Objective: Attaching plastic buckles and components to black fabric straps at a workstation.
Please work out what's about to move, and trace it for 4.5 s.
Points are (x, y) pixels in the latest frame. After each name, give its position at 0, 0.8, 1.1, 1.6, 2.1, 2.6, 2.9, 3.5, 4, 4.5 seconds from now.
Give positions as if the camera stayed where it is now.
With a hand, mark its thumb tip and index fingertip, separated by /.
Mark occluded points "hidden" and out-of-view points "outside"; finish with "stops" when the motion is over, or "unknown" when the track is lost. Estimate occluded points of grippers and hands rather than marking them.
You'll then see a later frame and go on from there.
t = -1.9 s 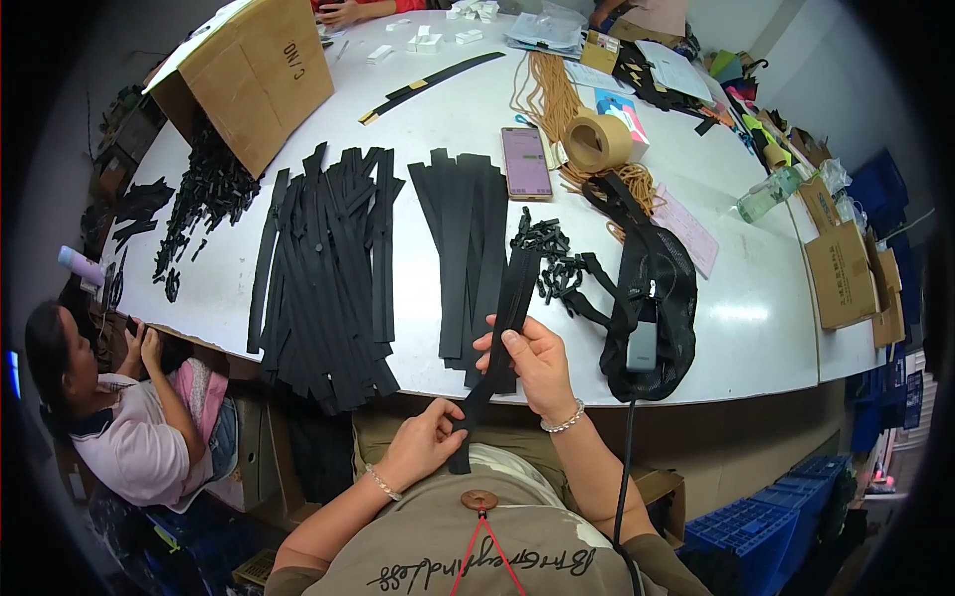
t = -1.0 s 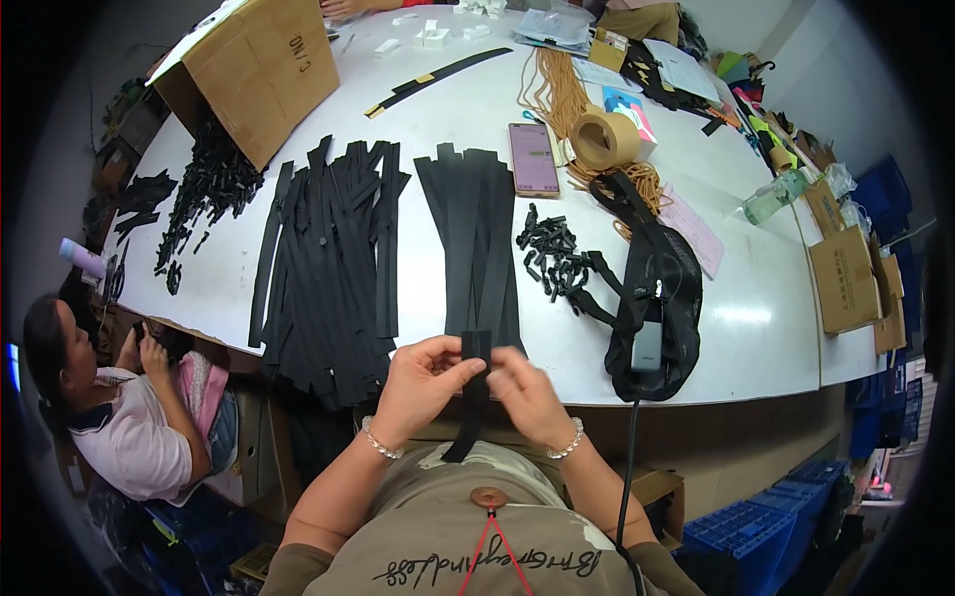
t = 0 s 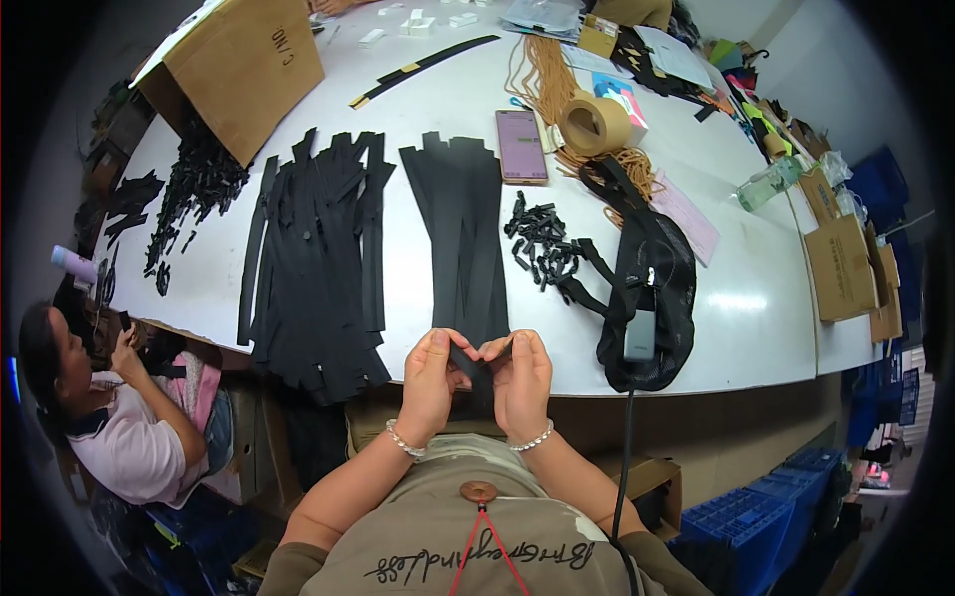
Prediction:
black zipper strap: (480, 387) (515, 373) (514, 377) (516, 386) (514, 402) (516, 409) (514, 413) (509, 427) (506, 429) (501, 430)
small black zipper slider: hidden hidden (519, 233) (487, 307) (485, 332) (490, 342) (486, 343) (487, 348) (487, 350) (490, 358)
left hand: (441, 332)/(464, 348) (521, 250)/(516, 237) (519, 244)/(515, 236) (482, 308)/(495, 293) (478, 335)/(494, 319) (481, 343)/(497, 328) (478, 345)/(494, 329) (478, 352)/(491, 337) (478, 354)/(490, 340) (480, 359)/(493, 350)
right hand: (523, 336)/(508, 346) (532, 336)/(527, 351) (524, 339)/(516, 337) (510, 345)/(501, 348) (496, 351)/(493, 366) (500, 355)/(498, 370) (501, 354)/(497, 371) (504, 359)/(495, 377) (503, 359)/(495, 380) (502, 367)/(494, 383)

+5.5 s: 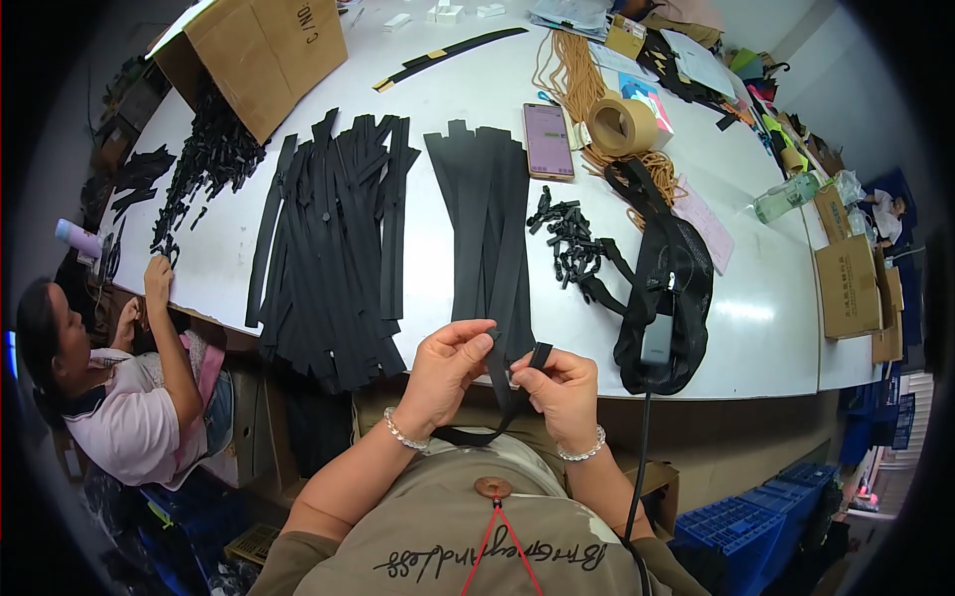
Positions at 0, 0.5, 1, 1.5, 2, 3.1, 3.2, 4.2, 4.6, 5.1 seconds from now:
black zipper strap: (504, 420) (496, 430) (490, 430) (490, 430) (486, 432) (484, 426) (484, 427) (494, 424) stops
small black zipper slider: (492, 334) (498, 349) (500, 361) (500, 366) (495, 371) (495, 377) (495, 377) (495, 401) stops
left hand: (486, 340)/(496, 326) (489, 351)/(500, 340) (490, 357)/(502, 352) (490, 360)/(503, 356) (487, 366)/(498, 361) (493, 388)/(496, 361) (494, 389)/(497, 362) (487, 399)/(489, 398) stops
right hand: (519, 371)/(518, 366) (526, 360)/(515, 367) (512, 374)/(511, 381) (511, 375)/(512, 383) (509, 378)/(505, 387) (511, 385)/(508, 377) (511, 385)/(508, 377) (506, 402)/(503, 400) stops

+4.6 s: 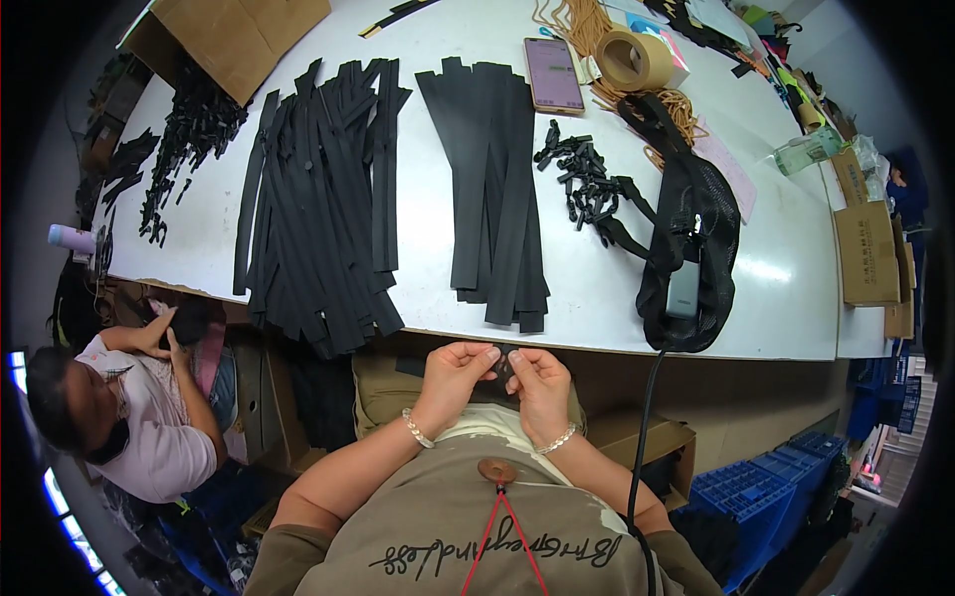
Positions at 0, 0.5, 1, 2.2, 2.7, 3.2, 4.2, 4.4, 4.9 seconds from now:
black zipper strap: (503, 381) (503, 383) (507, 380) (475, 369) (490, 355) (455, 384) (472, 278) (468, 267) (449, 270)
small black zipper slider: (503, 361) (503, 363) (510, 363) (488, 316) (469, 295) (451, 367) (475, 280) (468, 257) (452, 282)
left hand: (494, 354)/(498, 352) (496, 356)/(500, 354) (497, 370)/(499, 362) (490, 299)/(480, 314) (475, 266)/(468, 283) (443, 259)/(448, 279) (473, 242)/(471, 247) (459, 206)/(459, 218) (408, 176)/(421, 184)
right hand: (516, 357)/(515, 358) (519, 356)/(517, 357) (520, 373)/(519, 363) (487, 315)/(471, 305) (487, 295)/(479, 297) (481, 372)/(475, 375) (485, 297)/(476, 294) (485, 277)/(475, 276) (470, 297)/(458, 295)

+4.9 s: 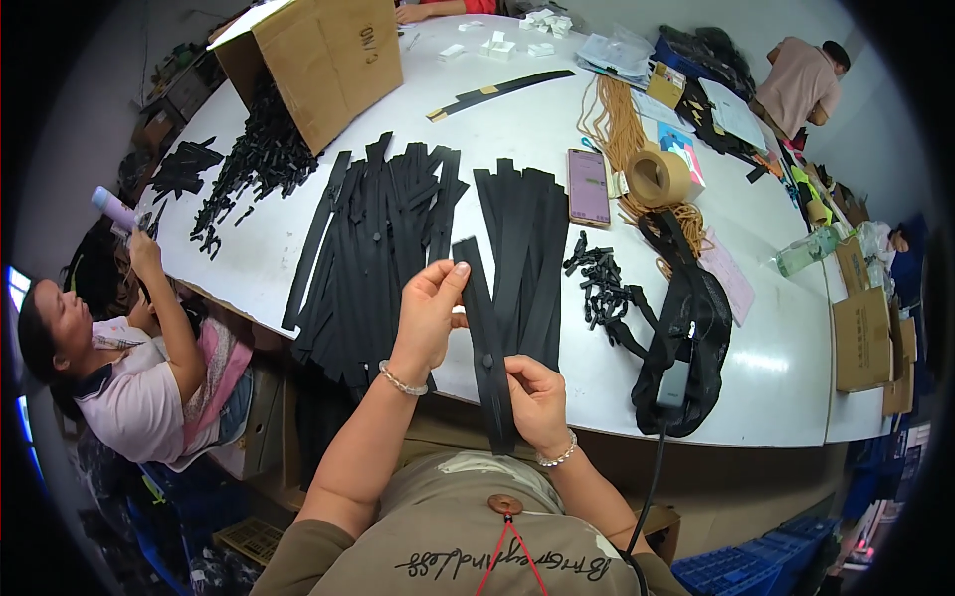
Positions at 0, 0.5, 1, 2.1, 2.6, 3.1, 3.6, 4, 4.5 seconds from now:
black zipper strap: (486, 350) (375, 269) hidden hidden hidden hidden hidden hidden hidden
small black zipper slider: (488, 361) (370, 249) hidden hidden hidden hidden hidden hidden hidden
black zipper strap: hidden hidden (551, 295) (545, 377) (537, 378) (533, 418) (541, 407) (561, 407) (559, 413)
left hand: (467, 268)/(475, 277) (361, 208)/(368, 227) (468, 312)/(468, 283) (527, 294)/(542, 288) (536, 357)/(549, 353) (548, 382)/(532, 403) (548, 361)/(545, 371) (592, 290)/(590, 279) (579, 268)/(580, 260)
right hand: (499, 375)/(490, 372) (510, 372)/(505, 348) (534, 300)/(552, 291) (557, 389)/(545, 378) (586, 348)/(577, 335) (548, 389)/(549, 394) (561, 381)/(570, 372) (579, 372)/(580, 369) (578, 377)/(579, 374)

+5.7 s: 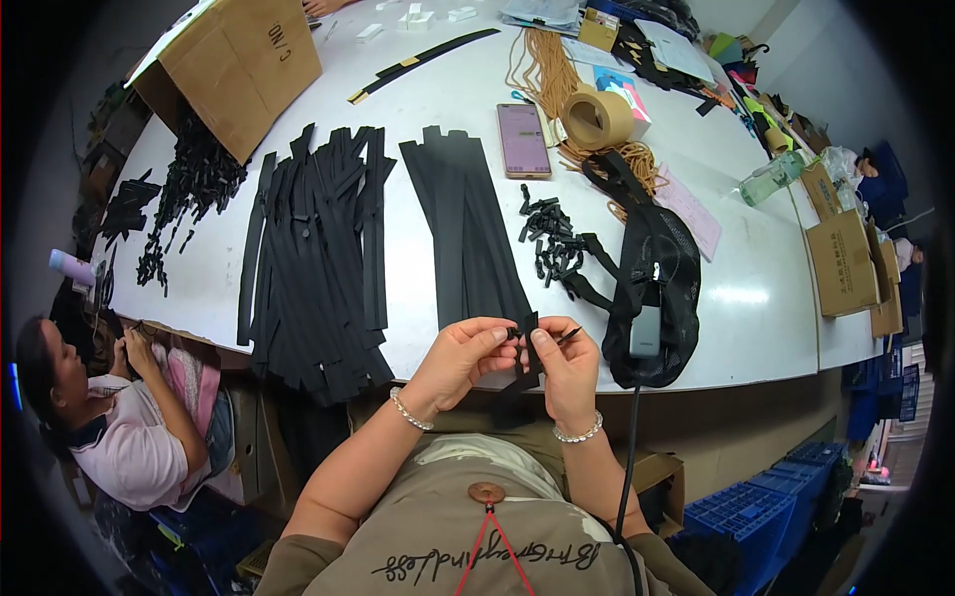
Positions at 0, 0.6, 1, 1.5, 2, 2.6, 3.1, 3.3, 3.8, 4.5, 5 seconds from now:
black zipper strap: (525, 378) (526, 375) (523, 384) (514, 371) (528, 403) (522, 411) stops
small black zipper slider: (513, 332) (506, 326) (502, 329) (501, 331) (497, 341) (502, 343) (503, 349) stops
left hand: (502, 333)/(513, 326) (499, 329)/(511, 319) (487, 330)/(503, 318) (497, 339)/(508, 327) (487, 338)/(501, 329) (492, 344)/(502, 334) (495, 350)/(501, 341) stops
right hand: (538, 335)/(537, 327) (538, 336)/(538, 328) (521, 346)/(520, 339) (515, 341)/(517, 334) (515, 364)/(516, 367) (516, 362)/(516, 373) (516, 367)/(513, 372) (516, 367)/(512, 372) (515, 365)/(515, 379) stops

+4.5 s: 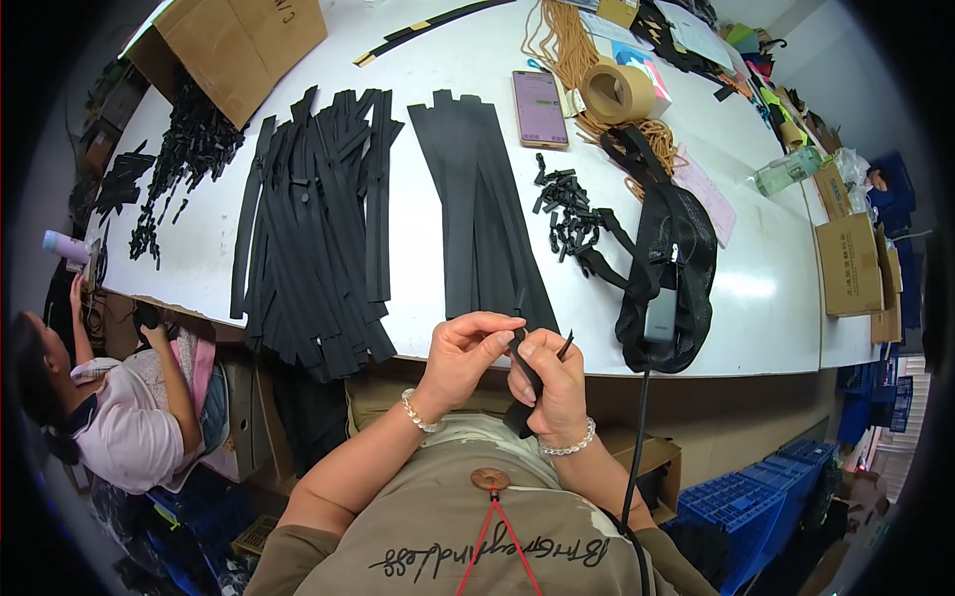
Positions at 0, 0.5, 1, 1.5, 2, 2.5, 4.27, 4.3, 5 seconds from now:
black zipper strap: (531, 396) (531, 396) (526, 395) (512, 389) (520, 360) (490, 357) (492, 385) stops
small black zipper slider: (519, 334) (515, 330) (515, 331) (507, 322) (496, 320) (489, 317) (496, 362) stops
left hand: (508, 337)/(515, 325) (503, 332)/(513, 319) (504, 337)/(510, 323) (493, 325)/(504, 311) (495, 328)/(504, 305) (482, 326)/(487, 308) (489, 357)/(499, 352) (489, 358)/(499, 353) (490, 365)/(499, 363)
right hand: (526, 345)/(525, 359) (528, 348)/(525, 362) (527, 344)/(524, 360) (516, 338)/(511, 349) (522, 345)/(521, 333) (509, 372)/(501, 359) (508, 374)/(517, 381) stops

